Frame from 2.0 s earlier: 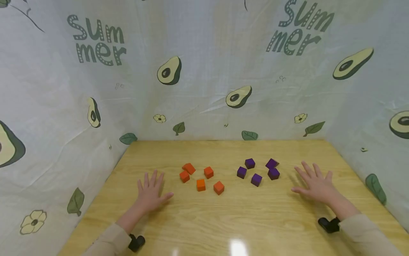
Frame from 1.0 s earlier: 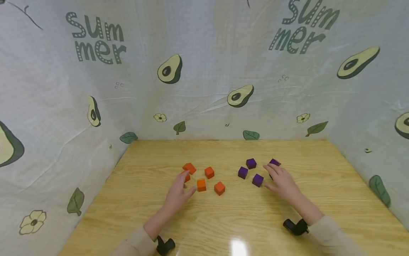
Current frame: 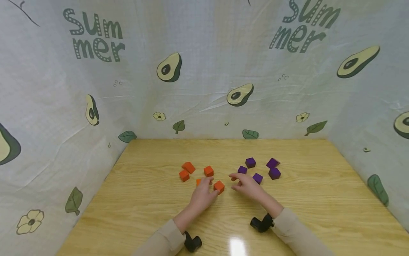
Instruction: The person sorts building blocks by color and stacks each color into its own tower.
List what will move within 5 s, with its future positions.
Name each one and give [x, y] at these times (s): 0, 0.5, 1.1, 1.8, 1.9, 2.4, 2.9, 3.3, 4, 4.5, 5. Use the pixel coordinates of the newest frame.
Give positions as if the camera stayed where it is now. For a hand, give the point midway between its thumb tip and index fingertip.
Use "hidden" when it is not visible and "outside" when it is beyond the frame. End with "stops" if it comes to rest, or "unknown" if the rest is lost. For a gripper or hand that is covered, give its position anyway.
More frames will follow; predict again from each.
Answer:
bright orange cube: [199, 182] [199, 182] [199, 182] [199, 182] [199, 182] [199, 182] [200, 183] [201, 183] [203, 184] [210, 185] [211, 184]
left hand: [218, 187] [218, 189] [218, 189] [217, 187] [217, 186] [217, 186] [212, 180] [201, 185] [202, 186] [209, 186] [210, 186]
right hand: [232, 183] [222, 184] stops

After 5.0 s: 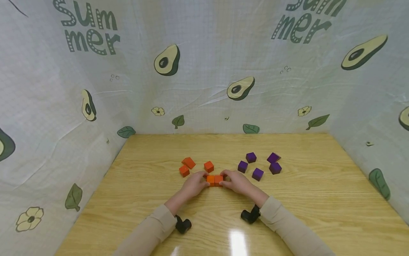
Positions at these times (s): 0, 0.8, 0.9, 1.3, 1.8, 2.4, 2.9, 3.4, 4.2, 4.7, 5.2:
left hand: [211, 182] [211, 182] [211, 182] [211, 182] [207, 178] [182, 169] [184, 172] [184, 172] [185, 171] [188, 171] [188, 174]

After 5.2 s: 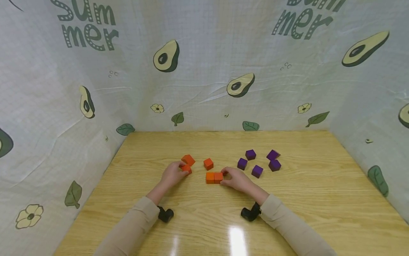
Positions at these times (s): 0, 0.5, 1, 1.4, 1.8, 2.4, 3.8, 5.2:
orange cube: [187, 169] [186, 169] [185, 167] [185, 167] [185, 167] [185, 167] [186, 169] [208, 171]
left hand: [188, 171] [187, 169] [204, 175] [208, 178] [210, 178] [210, 178] [187, 170] [209, 172]

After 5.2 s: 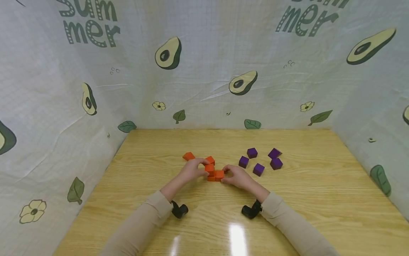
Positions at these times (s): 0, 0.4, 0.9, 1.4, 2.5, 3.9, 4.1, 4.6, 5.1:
right hand: [223, 178] [223, 178] [223, 178] [223, 178] [222, 177] [212, 161] [211, 161] [214, 159] [219, 159]

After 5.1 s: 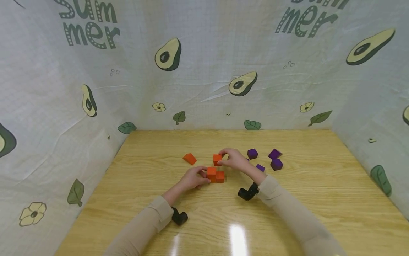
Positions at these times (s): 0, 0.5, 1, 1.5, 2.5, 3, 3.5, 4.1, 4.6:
orange cube: [217, 160] [222, 165] [221, 170] stops
right hand: [219, 160] [224, 166] [223, 171] [222, 172] [224, 176] stops

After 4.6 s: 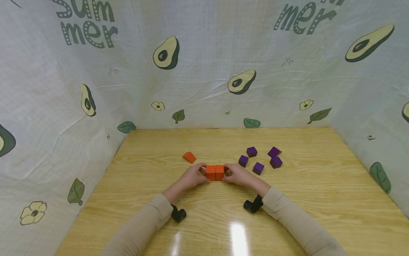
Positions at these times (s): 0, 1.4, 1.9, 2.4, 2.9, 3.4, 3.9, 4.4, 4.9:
orange triangular block: [189, 157] [192, 158] [192, 156] [202, 154] [210, 161] [214, 164] stops
left hand: [210, 175] [191, 158] [193, 156] [203, 155] [212, 162] [217, 166] stops

